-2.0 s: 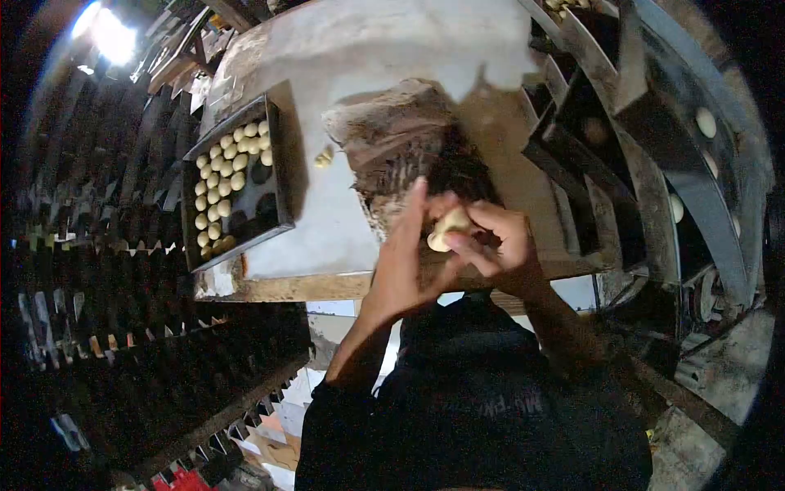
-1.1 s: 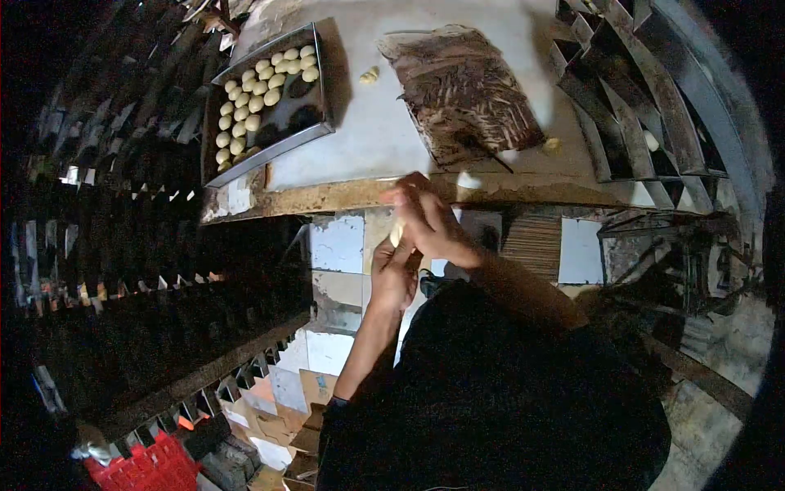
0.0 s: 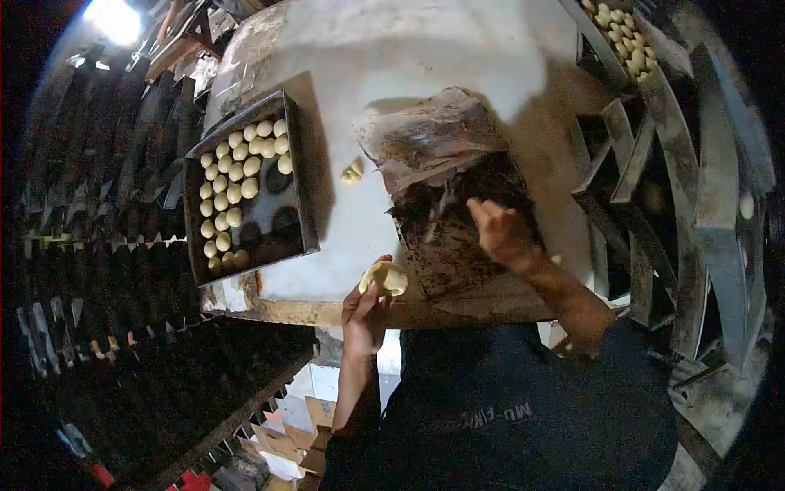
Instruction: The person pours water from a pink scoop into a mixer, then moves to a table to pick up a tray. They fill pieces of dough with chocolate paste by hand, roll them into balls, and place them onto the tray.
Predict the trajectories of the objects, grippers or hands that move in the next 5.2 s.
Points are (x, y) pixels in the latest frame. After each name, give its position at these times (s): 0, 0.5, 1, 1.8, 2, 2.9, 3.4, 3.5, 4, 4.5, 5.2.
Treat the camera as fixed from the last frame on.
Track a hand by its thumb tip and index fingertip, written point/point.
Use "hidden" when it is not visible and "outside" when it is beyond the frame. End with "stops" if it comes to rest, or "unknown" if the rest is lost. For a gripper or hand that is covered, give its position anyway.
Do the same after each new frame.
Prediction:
pale dough ball: (385, 279) (403, 238) (402, 285) (315, 469) (339, 481) (681, 432) (728, 380) hidden hidden hidden hidden
pale dough ball: (242, 258) (242, 258) (242, 258) hidden hidden hidden hidden hidden hidden (224, 262) (517, 333)
thin dark spoon: (451, 203) (447, 219) (463, 282) (474, 283) stops
left hand: (376, 283)/(383, 262) (393, 240)/(395, 222) (377, 283)/(396, 265) (317, 480)/(299, 438) outside/(341, 476) (673, 446)/(712, 406) (733, 327)/(735, 331) (742, 378)/(748, 346) (585, 377)/(577, 348) (239, 259)/(223, 253) (523, 380)/(494, 334)
right hand: (486, 218)/(474, 200) (469, 230)/(454, 205) (467, 289)/(464, 272) (332, 473)/(330, 475) (353, 485)/(351, 474) (663, 444)/(685, 439) (724, 410)/(736, 398) unknown

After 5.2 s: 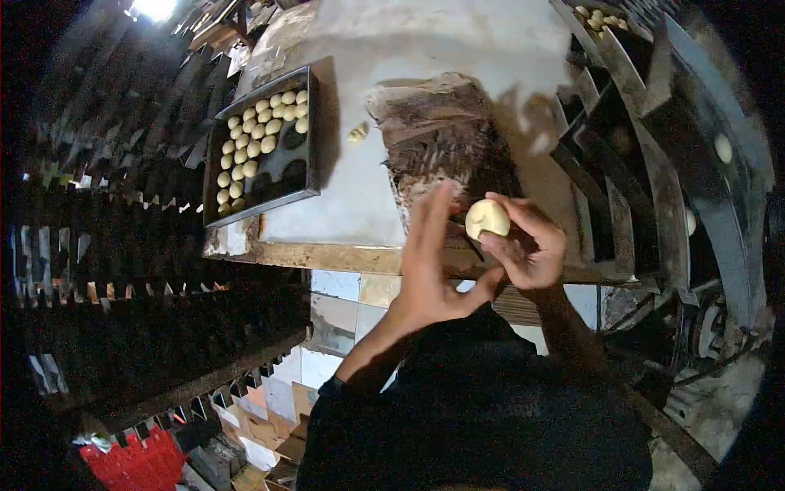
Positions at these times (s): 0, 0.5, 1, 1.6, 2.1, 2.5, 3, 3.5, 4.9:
pale dough ball: (487, 221) (404, 336) (392, 313) (354, 217) (408, 190) (385, 206) (278, 351) (298, 396) hidden
thin dark spoon: (461, 232) (461, 232) (461, 232) (438, 146) (424, 197) (449, 220) (471, 229) stops
left hand: (495, 268)/(452, 182) (415, 346)/(405, 286) (365, 308)/(390, 302) (341, 218)/(351, 203) (388, 189)/(407, 179) (358, 202)/(381, 191) (276, 373)/(278, 313) (322, 415)/(302, 371) (734, 313)/(753, 239)
right hand: (484, 245)/(492, 198) (411, 322)/(409, 313) (408, 276)/(407, 267) (444, 161)/(437, 141) (443, 202)/(429, 186) (444, 223)/(449, 207) (295, 363)/(284, 348) (313, 410)/(301, 400) unknown

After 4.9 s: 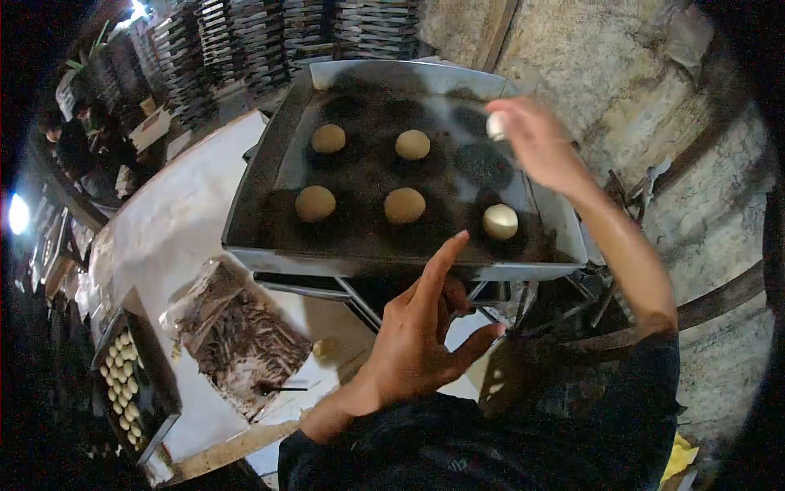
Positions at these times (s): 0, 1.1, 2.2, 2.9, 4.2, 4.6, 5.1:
pale dough ball: (140, 440) (140, 440) (240, 427) (257, 485) (224, 395) (214, 432) outside
thin dark spoon: (280, 388) (280, 388) (280, 388) (280, 388) (230, 388) (275, 394) (275, 394)
left hand: (497, 335)/(461, 237) (189, 432)/(180, 426) (227, 444)/(213, 424) outside/(255, 484) (199, 400)/(209, 388) (196, 446)/(195, 425) outside
right hand: (495, 127)/(489, 118) (378, 353)/(381, 341) (233, 453)/(209, 435) (231, 480)/(231, 475) (252, 392)/(232, 380) (215, 448)/(213, 433) outside

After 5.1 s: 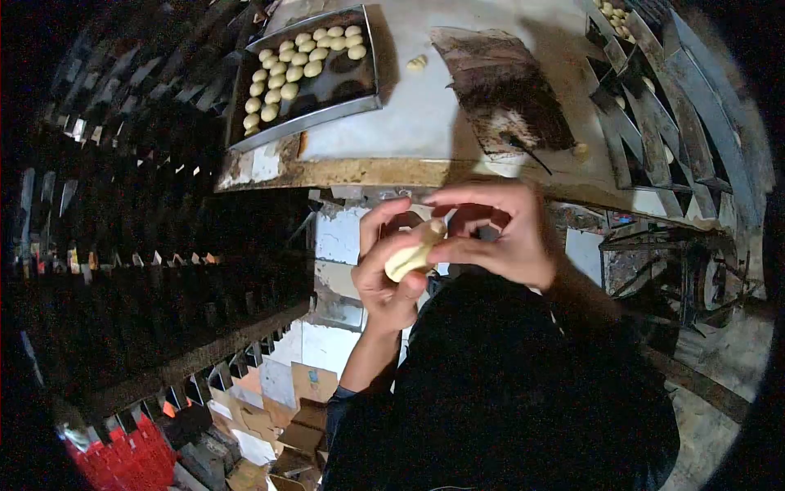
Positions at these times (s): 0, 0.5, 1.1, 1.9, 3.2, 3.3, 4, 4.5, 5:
pale dough ball: (415, 250) (520, 240) (728, 143) hidden (710, 79) stops
pale dough ball: (270, 112) (270, 112) hidden hidden (475, 57) (556, 89) (496, 164) (472, 176) (452, 104)
thin dark spoon: (526, 151) (526, 151) (526, 151) (526, 151) (526, 151) (526, 151) (526, 151) (529, 149) (490, 87)
left hand: (425, 281)/(419, 232) (512, 278)/(521, 206) (739, 172)/(731, 130) (735, 157)/(735, 131) (483, 58)/(463, 29) (572, 97)/(549, 42) (529, 150)/(528, 149) (472, 170)/(477, 166) (457, 86)/(451, 82)
right hand: (436, 248)/(432, 215) (525, 257)/(545, 216) (717, 168)/(713, 150) unknown

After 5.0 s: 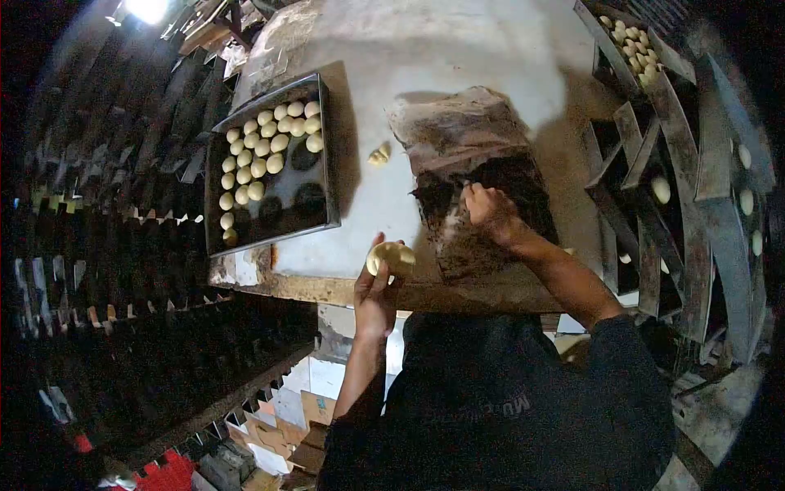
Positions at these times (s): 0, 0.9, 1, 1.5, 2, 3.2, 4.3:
pale dough ball: (391, 259) (408, 276) (384, 306) (311, 456) (364, 484) hidden (757, 194)
thin dark spoon: (459, 187) (497, 272) stops
left hand: (385, 261)/(386, 239) (392, 282)/(402, 256) (404, 320)/(382, 284) (323, 474)/(310, 450) (332, 488)/(374, 468) (742, 359)/(754, 316) (266, 176)/(261, 180)
right hand: (471, 198)/(469, 188) (430, 293)/(432, 273) (388, 327)/(394, 296) (323, 470)/(320, 446) (383, 485)/(378, 488) unknown

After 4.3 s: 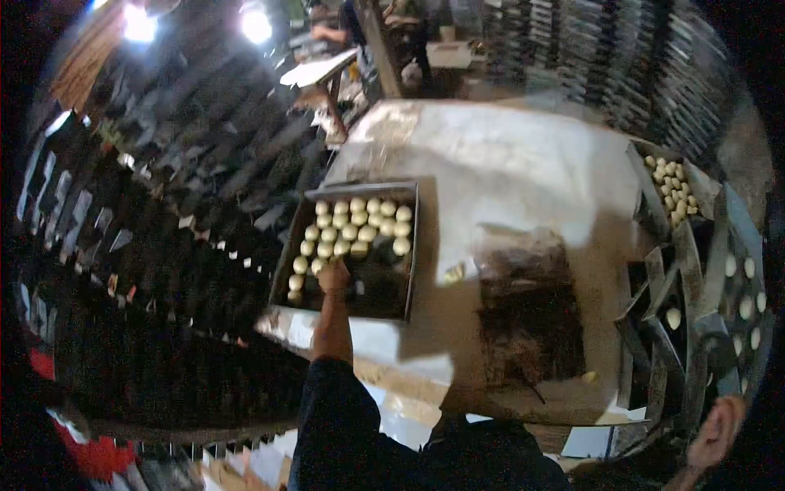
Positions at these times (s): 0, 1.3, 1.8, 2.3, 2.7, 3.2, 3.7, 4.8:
pale dough ball: (336, 261) (443, 487) (435, 461) (457, 366) (477, 337) (497, 357) (442, 419) outside
thin dark spoon: (531, 385) (531, 385) (527, 380) (529, 331) (525, 310) (508, 356) (528, 387) (528, 387)
left hand: (345, 260)/(338, 261) (445, 484)/(458, 475) (432, 460)/(445, 444) (453, 372)/(455, 358) (472, 338)/(468, 325) (485, 352)/(495, 348) (435, 422)/(438, 396) outside
right hand: (712, 417)/(716, 406) (470, 466)/(460, 453) (542, 397)/(547, 389) (542, 344)/(541, 330) (538, 324)/(529, 309) (529, 376)/(523, 355) (469, 415)/(467, 406) outside

